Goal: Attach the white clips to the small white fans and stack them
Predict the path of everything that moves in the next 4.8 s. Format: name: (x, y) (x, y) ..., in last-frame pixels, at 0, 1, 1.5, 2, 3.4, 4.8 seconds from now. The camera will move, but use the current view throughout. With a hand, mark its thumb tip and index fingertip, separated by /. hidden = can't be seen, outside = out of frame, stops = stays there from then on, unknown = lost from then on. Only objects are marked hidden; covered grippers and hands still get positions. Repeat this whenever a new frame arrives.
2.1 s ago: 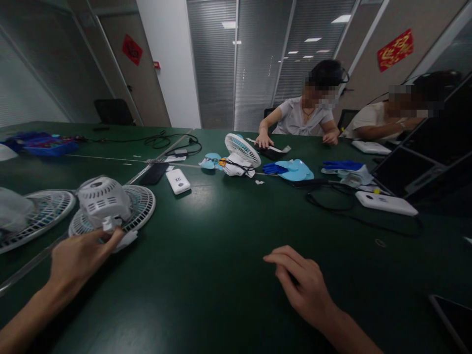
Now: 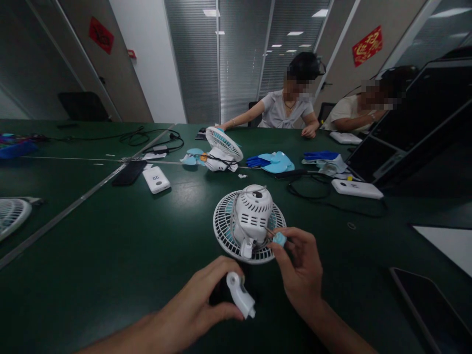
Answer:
white plastic clip bracket: (240, 295) (215, 268) (221, 257) (225, 248) (235, 255) (232, 253)
light blue screw knob: (279, 239) (264, 254) (259, 258) (254, 257) (251, 257) (246, 252)
left hand: (244, 313)/(244, 281) (225, 265)/(221, 243) (232, 257)/(229, 248) (229, 252)/(229, 239) (234, 270)/(237, 250) (233, 266)/(235, 243)
right hand: (274, 245)/(280, 235) (259, 258)/(262, 249) (254, 262)/(256, 255) (249, 262)/(250, 257) (252, 262)/(249, 254) (251, 261)/(245, 251)

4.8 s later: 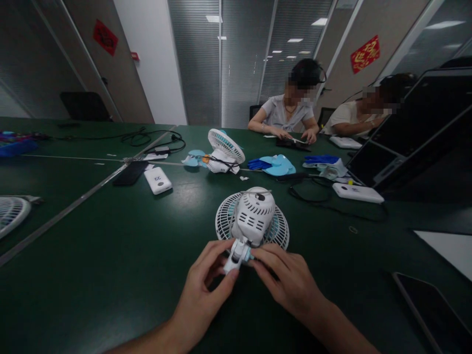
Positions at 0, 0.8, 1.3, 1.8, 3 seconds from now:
right hand: (255, 264)/(249, 253) (253, 262)/(249, 254) (254, 262)/(249, 253) (257, 260)/(250, 254) (253, 255)/(255, 263)

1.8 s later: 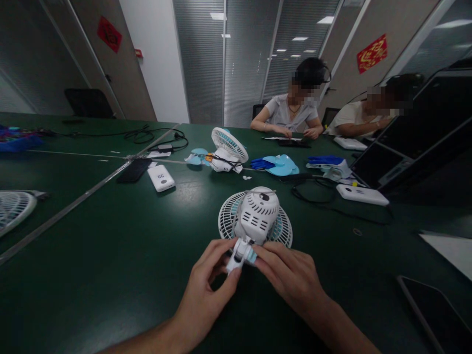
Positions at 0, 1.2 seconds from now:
right hand: (262, 260)/(254, 254) (258, 255)/(259, 263)

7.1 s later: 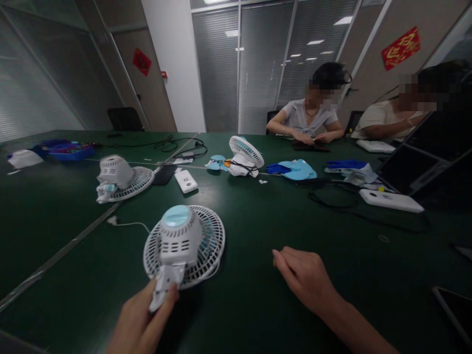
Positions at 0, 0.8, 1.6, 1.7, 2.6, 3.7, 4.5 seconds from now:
white fan with light blue dial: (182, 242) (269, 225) stops
white plastic clip bracket: (160, 295) hidden (247, 281) (249, 279) (250, 253) (251, 255) (253, 258)
white screw knob: hidden (252, 298) (291, 249) (289, 249) (273, 255) (265, 252) (266, 253)
left hand: (176, 288)/(174, 297) (253, 304)/(248, 303) (257, 292)/(253, 266) (261, 292)/(257, 270) (255, 259)/(251, 244) (253, 271)/(253, 248) (254, 273)/(254, 251)
right hand: (276, 255)/(276, 270) (259, 309)/(250, 285) (295, 258)/(290, 238) (293, 256)/(286, 238) (274, 262)/(275, 259) (273, 259)/(263, 252) (269, 261)/(260, 254)

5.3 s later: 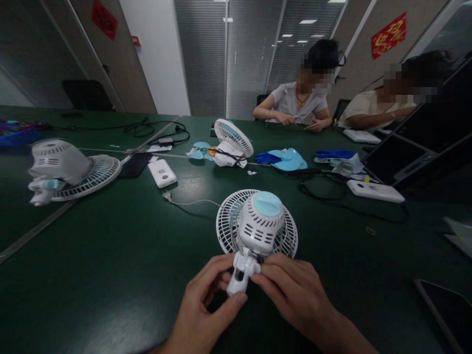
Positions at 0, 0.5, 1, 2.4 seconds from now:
right hand: (263, 274)/(259, 276) (275, 271)/(259, 264) (278, 276)/(260, 270) (275, 279)/(253, 264)

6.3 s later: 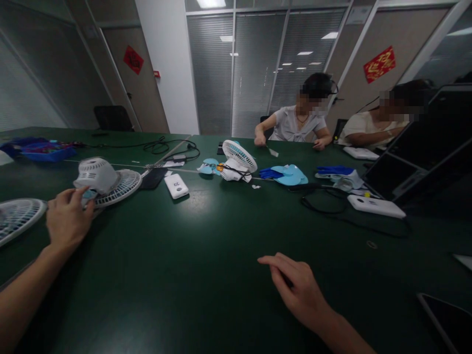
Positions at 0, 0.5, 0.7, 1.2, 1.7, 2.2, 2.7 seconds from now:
white fan with open-backed motor housing: (105, 181) (105, 181) (104, 180) (110, 200) (235, 237) (267, 237) (267, 237)
light blue screw knob: (88, 195) (88, 195) (73, 193) (95, 220) (225, 283) (255, 314) hidden
left hand: (101, 201)/(91, 188) (104, 198)/(90, 188) (98, 192)/(66, 193) (115, 219)/(99, 216) (231, 277)/(230, 279) (253, 321)/(264, 276) (227, 324)/(244, 271)
right hand: (274, 269)/(258, 262) (273, 268)/(258, 262) (273, 269)/(258, 262) (273, 269)/(257, 263) (275, 274)/(259, 268) (261, 332)/(254, 308) (252, 336)/(242, 326)

